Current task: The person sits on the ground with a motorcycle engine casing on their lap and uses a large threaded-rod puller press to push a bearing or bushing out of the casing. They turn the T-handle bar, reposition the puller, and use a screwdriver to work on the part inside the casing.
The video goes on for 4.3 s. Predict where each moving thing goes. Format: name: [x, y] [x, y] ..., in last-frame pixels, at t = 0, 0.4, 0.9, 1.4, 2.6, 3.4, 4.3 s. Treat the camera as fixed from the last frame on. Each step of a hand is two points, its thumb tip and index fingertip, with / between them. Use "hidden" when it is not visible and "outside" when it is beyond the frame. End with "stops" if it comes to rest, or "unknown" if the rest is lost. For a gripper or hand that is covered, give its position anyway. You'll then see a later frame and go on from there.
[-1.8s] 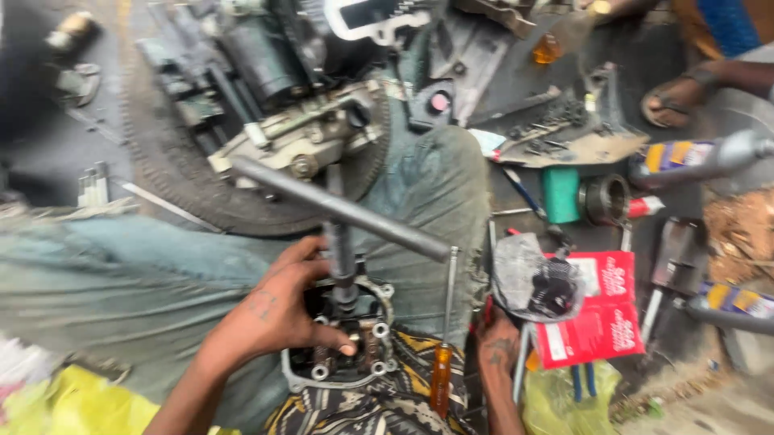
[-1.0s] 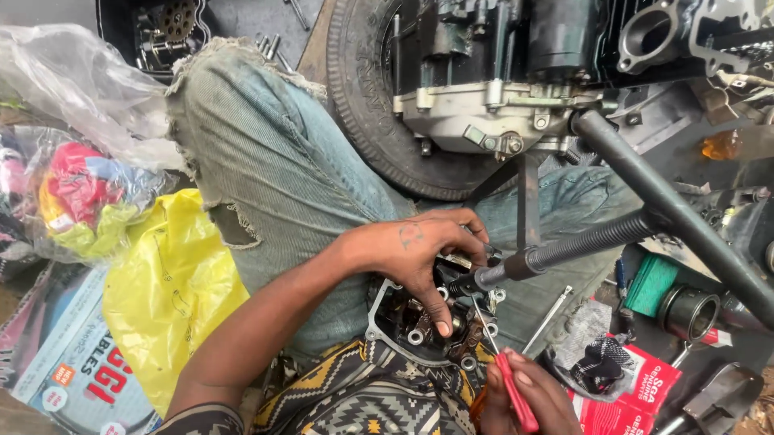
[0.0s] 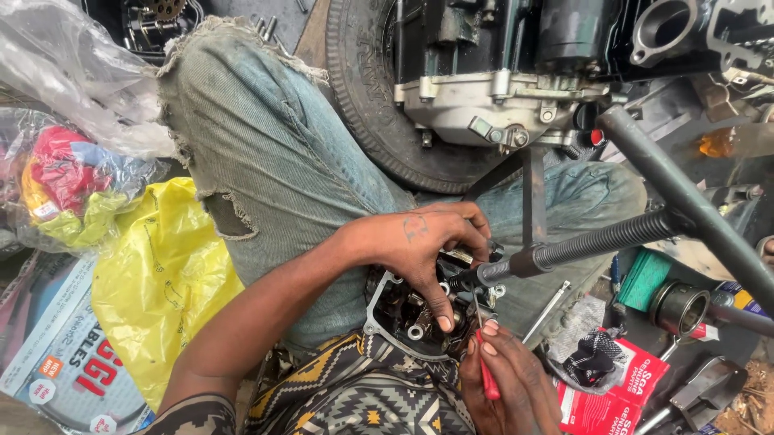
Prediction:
threaded puller press with T-handle: [580, 245] [584, 240] [583, 238] [586, 243] [585, 249] [583, 243] [617, 328]
small red-handled screwdriver: [485, 356] [488, 356] [499, 347] [511, 348] [517, 353] [681, 351] [735, 367]
small metal engine head casing: [426, 309] [427, 309] [426, 308] [428, 309] [426, 313] [428, 314] [441, 316]
left hand: [441, 326]/[467, 265] [442, 328]/[466, 266] [442, 326]/[464, 264] [445, 326]/[465, 265] [447, 333]/[461, 270] [466, 336]/[491, 245] [489, 362]/[506, 260]
right hand: [470, 346]/[490, 341] [474, 346]/[494, 345] [487, 343]/[509, 338] [497, 340]/[520, 332] [508, 342]/[517, 329] [632, 332]/[654, 339] [654, 314]/[685, 283]

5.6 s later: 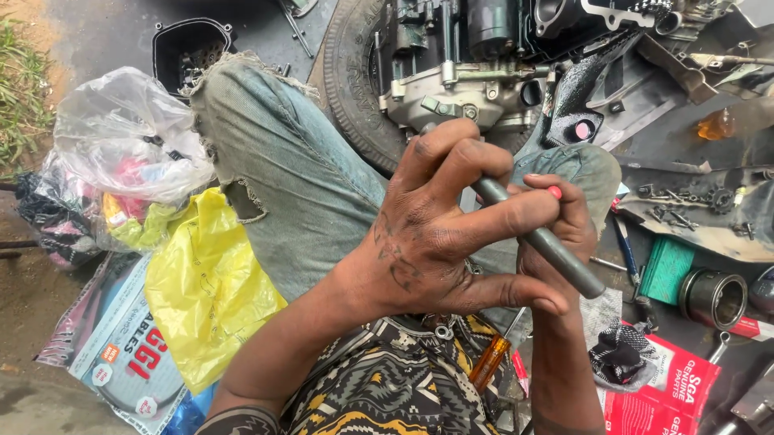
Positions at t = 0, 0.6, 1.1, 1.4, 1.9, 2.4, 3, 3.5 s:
threaded puller press with T-handle: [514, 217] [515, 208] [500, 198] [501, 211] [493, 214] [499, 214] [497, 206] [503, 208]
small red-handled screwdriver: [553, 193] [540, 232] [493, 352] [475, 344] [467, 355] [474, 351] [491, 350] [503, 349]
left hand: [556, 317]/[547, 207] [554, 334]/[554, 209] [551, 316]/[553, 211] [550, 313]/[543, 228] [537, 312]/[530, 238] [536, 312]/[534, 238] [537, 310]/[529, 237] [546, 302]/[534, 232]
right hand: [522, 209]/[537, 185] [534, 223]/[562, 213] [478, 340]/[505, 340] [463, 330]/[485, 329] stops

